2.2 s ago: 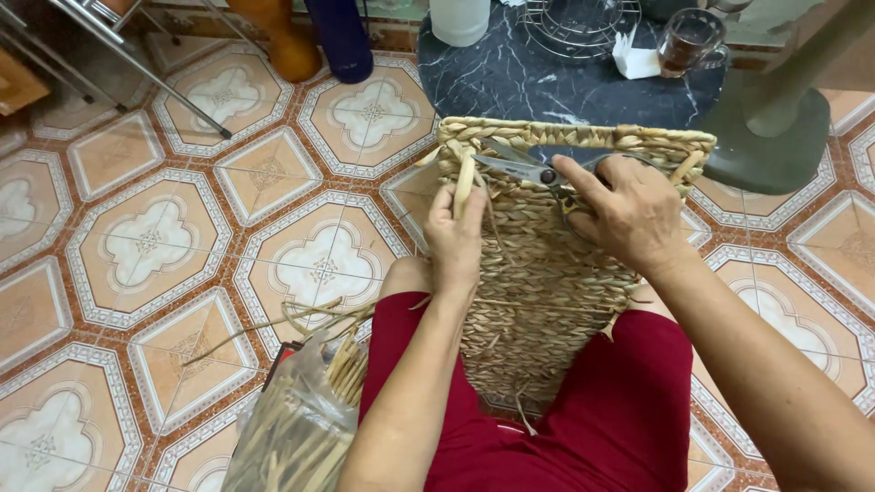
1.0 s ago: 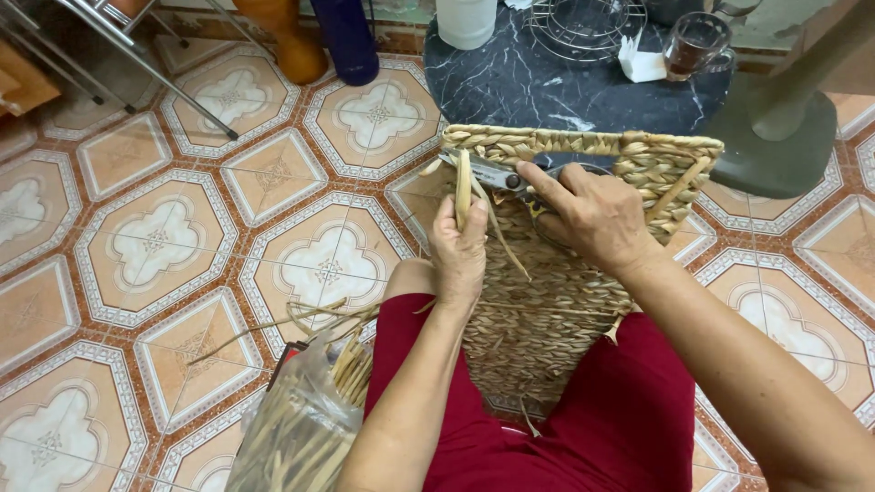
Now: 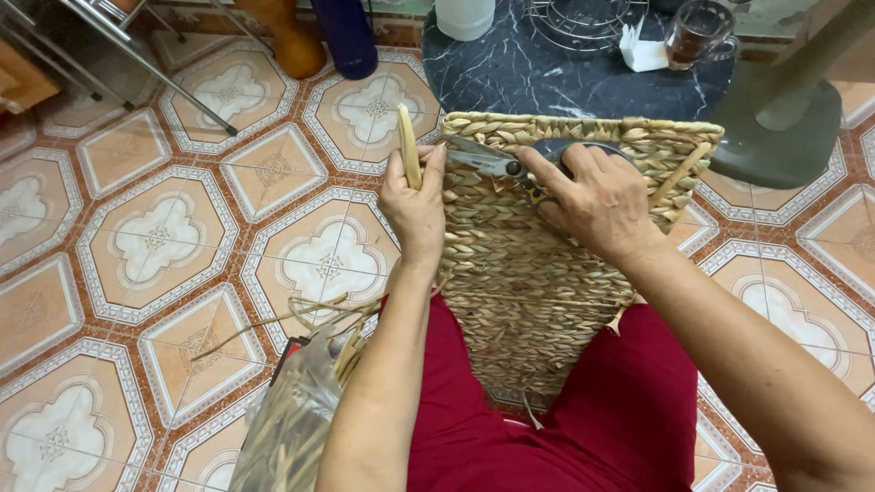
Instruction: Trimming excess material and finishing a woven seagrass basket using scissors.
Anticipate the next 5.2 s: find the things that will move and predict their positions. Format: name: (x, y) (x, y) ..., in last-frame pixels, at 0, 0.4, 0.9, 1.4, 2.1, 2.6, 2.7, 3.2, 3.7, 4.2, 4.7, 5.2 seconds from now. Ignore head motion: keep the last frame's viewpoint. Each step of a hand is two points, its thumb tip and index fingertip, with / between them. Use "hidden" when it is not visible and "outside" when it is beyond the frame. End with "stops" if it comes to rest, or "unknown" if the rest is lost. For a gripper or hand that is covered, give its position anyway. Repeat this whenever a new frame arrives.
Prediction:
metal scissors: (513, 168) (497, 171) (530, 189) (531, 189) (546, 214) (581, 220) (588, 223) (574, 203) (568, 185) (563, 174) (593, 220) (572, 209)
bunch of seagrass strand ends: (412, 161) (414, 161) (272, 164) hidden hidden hidden hidden (341, 272) stops
left hand: (439, 149)/(435, 158) (443, 153)/(435, 157) (251, 123)/(279, 125) (371, 145)/(335, 106) (491, 136)/(499, 128) (488, 122)/(485, 114) (463, 117)/(469, 102) (452, 139)/(461, 132) (495, 154)/(489, 143) (492, 150)/(483, 139) (485, 164)/(452, 133) (514, 170)/(498, 167)
right hand: (546, 205)/(519, 151) (530, 208)/(505, 156) (553, 223)/(543, 176) (552, 226)/(544, 174) (544, 240)/(538, 207) (574, 251)/(575, 210) (579, 257)/(588, 211) (576, 247)/(584, 189) (587, 227)/(574, 170) (594, 213)/(571, 161) (611, 261)/(600, 207) (594, 248)/(581, 197)

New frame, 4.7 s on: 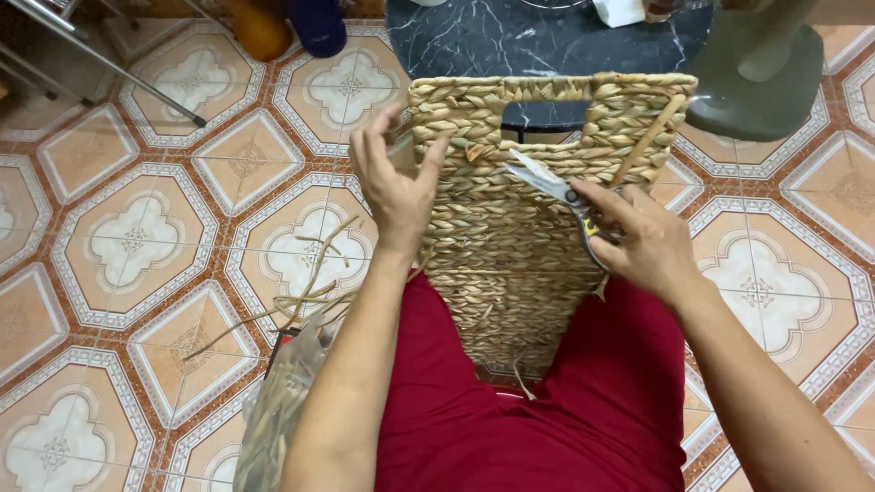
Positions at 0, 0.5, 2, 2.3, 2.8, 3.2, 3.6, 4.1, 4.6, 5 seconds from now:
woven seagrass basket: (517, 227) (515, 229) (512, 225) (516, 227) (518, 228) (515, 230) (515, 232) (515, 240) (524, 244) (524, 244)
metal scissors: (570, 197) (549, 187) (548, 194) (546, 189) (544, 197) (523, 204) (515, 209) (532, 230) (634, 214) (635, 212)
left hand: (454, 146)/(417, 115) (486, 150)/(469, 147) (447, 140)/(428, 122) (468, 157)/(452, 138) (393, 158)/(385, 145) (436, 185)/(432, 166) (450, 188)/(446, 182) (414, 132)/(427, 129) (498, 116)/(492, 98) (635, 112)/(639, 94)
right hand: (591, 237)/(577, 182) (573, 225)/(557, 174) (569, 228)/(556, 181) (570, 227)/(555, 179) (567, 232)/(551, 183) (554, 232)/(531, 192) (543, 240)/(522, 196) (537, 262)/(546, 216) (598, 248)/(654, 206) (608, 251)/(659, 207)

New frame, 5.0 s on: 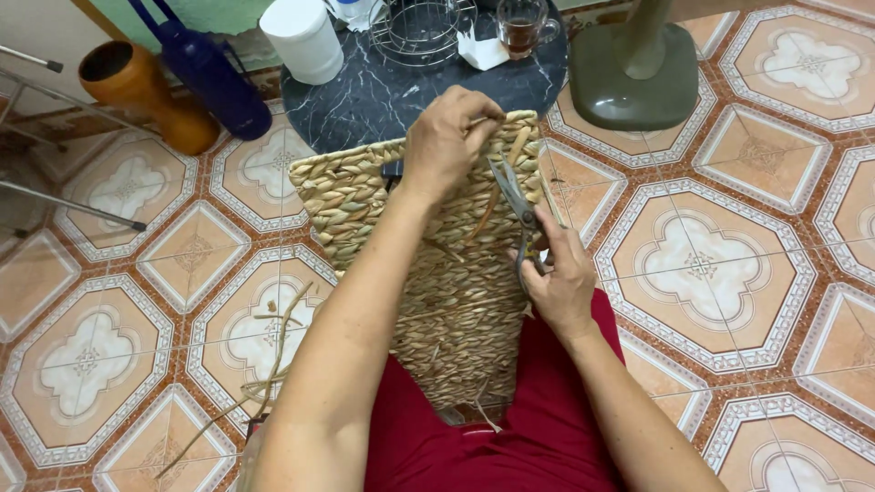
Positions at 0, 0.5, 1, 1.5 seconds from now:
metal scissors: (525, 215) (508, 194) (554, 200) (541, 175)
left hand: (496, 130)/(494, 114) (482, 127)/(482, 120) (510, 178)/(491, 165) (502, 167)/(499, 168)
right hand: (514, 254)/(541, 205) (512, 233)/(519, 182) (542, 234)/(569, 190) (536, 208)/(557, 163)

